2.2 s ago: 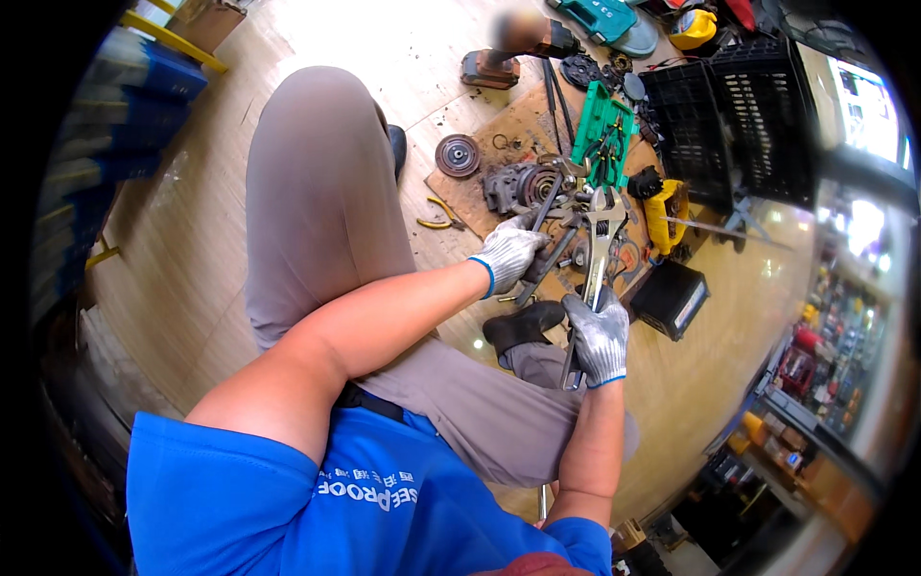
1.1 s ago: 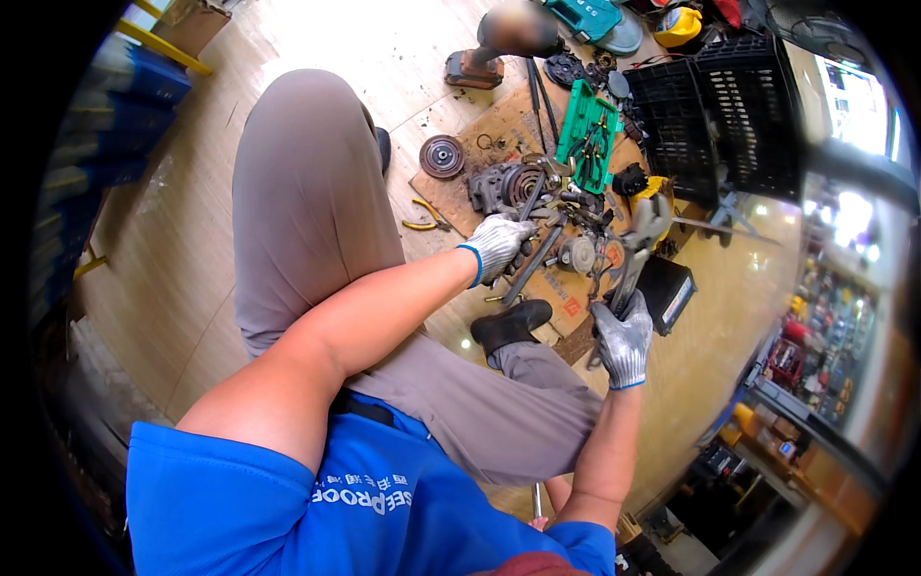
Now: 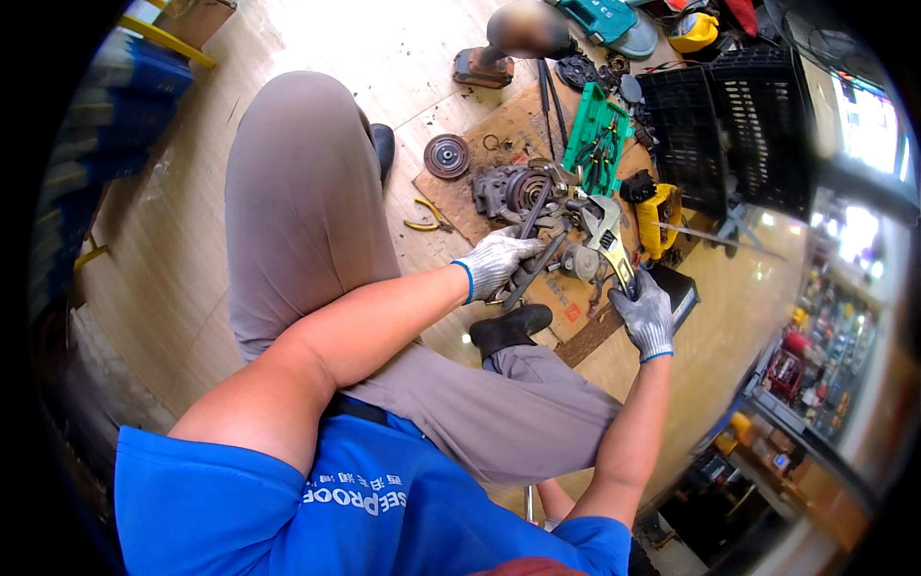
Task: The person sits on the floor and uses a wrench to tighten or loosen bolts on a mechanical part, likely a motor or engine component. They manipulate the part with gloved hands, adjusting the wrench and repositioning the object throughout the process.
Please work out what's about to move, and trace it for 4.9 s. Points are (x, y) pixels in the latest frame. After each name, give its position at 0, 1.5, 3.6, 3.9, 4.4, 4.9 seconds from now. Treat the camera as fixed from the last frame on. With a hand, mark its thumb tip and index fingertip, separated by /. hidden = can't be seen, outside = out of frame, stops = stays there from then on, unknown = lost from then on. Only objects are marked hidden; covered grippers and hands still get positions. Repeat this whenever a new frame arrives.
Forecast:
large adjustable wrench: (616, 255) (567, 273) (628, 266) (627, 265) (620, 267) (618, 264)
right hand: (612, 293)/(630, 284) (509, 318)/(517, 319) (622, 305)/(638, 299) (623, 304)/(639, 297) (605, 302)/(626, 296) (606, 300)/(625, 295)

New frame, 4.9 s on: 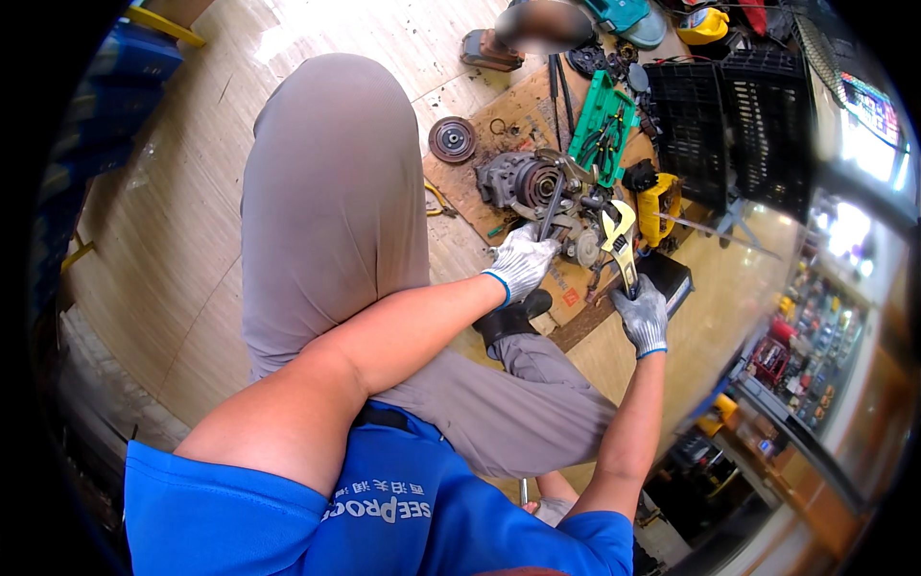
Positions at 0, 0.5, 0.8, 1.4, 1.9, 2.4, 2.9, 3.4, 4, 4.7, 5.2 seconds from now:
large adjustable wrench: (625, 256) (614, 262) (598, 272) (575, 276) (636, 290) (637, 273) (623, 267) stops
left hand: (560, 247)/(552, 239) (548, 256)/(548, 245) (556, 252)/(547, 244) (560, 246)/(553, 243) (557, 260)/(560, 249) stops
right hand: (612, 291)/(629, 286) (599, 301)/(616, 303) (570, 303)/(578, 316) (544, 287)/(541, 289) (593, 307)/(603, 309) (607, 300)/(620, 301) (600, 296)/(617, 299) (599, 297)/(615, 299) (593, 295)/(612, 296) (590, 295)/(606, 294) (587, 294)/(602, 293)

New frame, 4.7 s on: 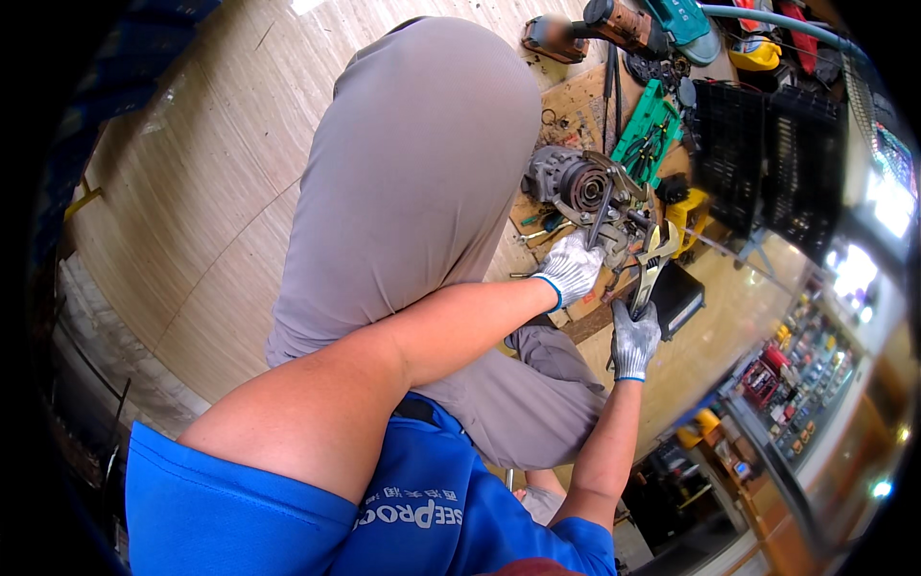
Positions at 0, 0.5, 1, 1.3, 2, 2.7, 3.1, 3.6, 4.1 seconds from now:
large adjustable wrench: (648, 278) (646, 278) (643, 278) (637, 278) (622, 305) (602, 291) (597, 287) (601, 284) (604, 291)
left hand: (591, 264)/(595, 252) (589, 266)/(595, 253) (592, 262)/(596, 252) (591, 260)/(593, 251) (587, 239)/(580, 241) (586, 235)/(582, 235) (585, 236)/(586, 235) (586, 235)/(582, 240) (567, 246)/(556, 230)
right hand: (617, 301)/(631, 303) (614, 300)/(628, 301) (611, 297)/(625, 299) (607, 295)/(617, 302) (602, 305)/(604, 298) (634, 254)/(604, 264) (633, 248)/(611, 251) stops

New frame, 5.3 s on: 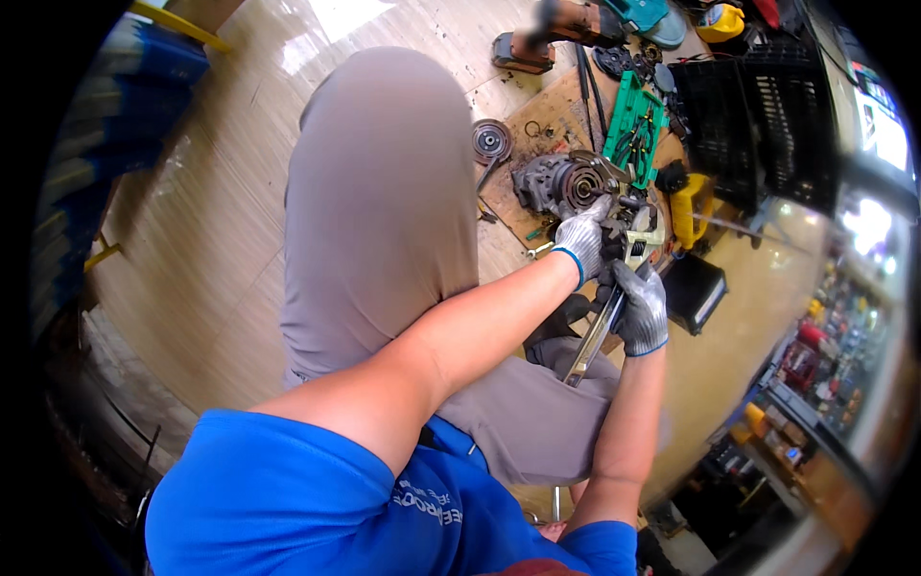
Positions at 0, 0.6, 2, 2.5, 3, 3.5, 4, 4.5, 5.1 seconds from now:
large adjustable wrench: (616, 292) (635, 290) (633, 291) (675, 289) (674, 305) (684, 328) (674, 319) (662, 314) (644, 305)
dark steel bar: (486, 174) (486, 174) (486, 174) (460, 188) (488, 194) (539, 224) (542, 194) (543, 214) (560, 215)
left hand: (603, 193)/(618, 198) (625, 209)/(628, 219) (584, 195)/(538, 159) (438, 224)/(431, 217) (484, 235)/(478, 241) (503, 251)/(487, 242) (518, 208)/(510, 194) (522, 227)/(509, 203) (547, 230)/(540, 210)
right hand: (617, 262)/(615, 257) (589, 322)/(615, 323) (604, 318)/(619, 324) (625, 319)/(635, 319) (635, 334)/(640, 331) (646, 358)/(649, 351) (637, 353)/(642, 347) (628, 347)/(633, 344) (612, 337)/(617, 340)

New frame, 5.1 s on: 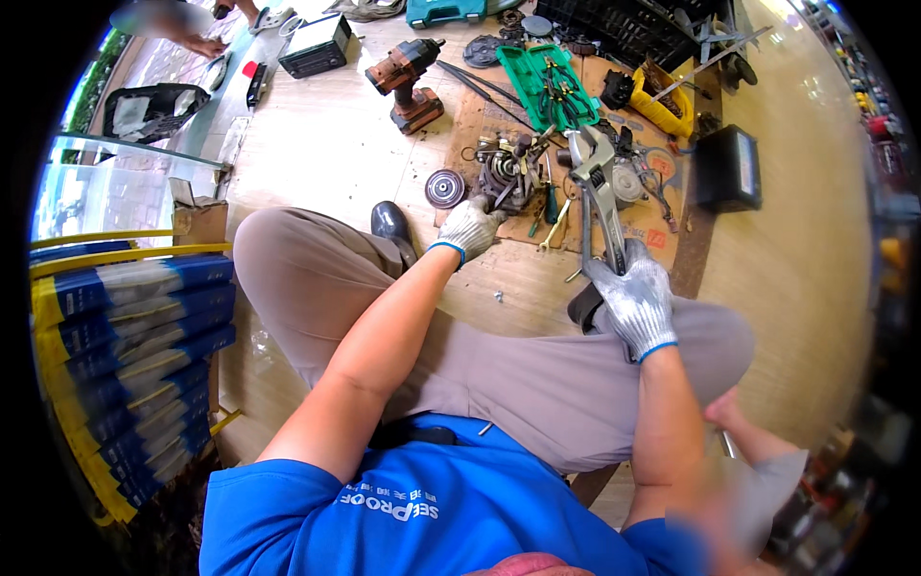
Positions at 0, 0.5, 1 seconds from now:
large adjustable wrench: (606, 213) (591, 199) (596, 186)
right hand: (590, 264)/(614, 265) (601, 250)/(622, 236) (612, 234)/(632, 217)

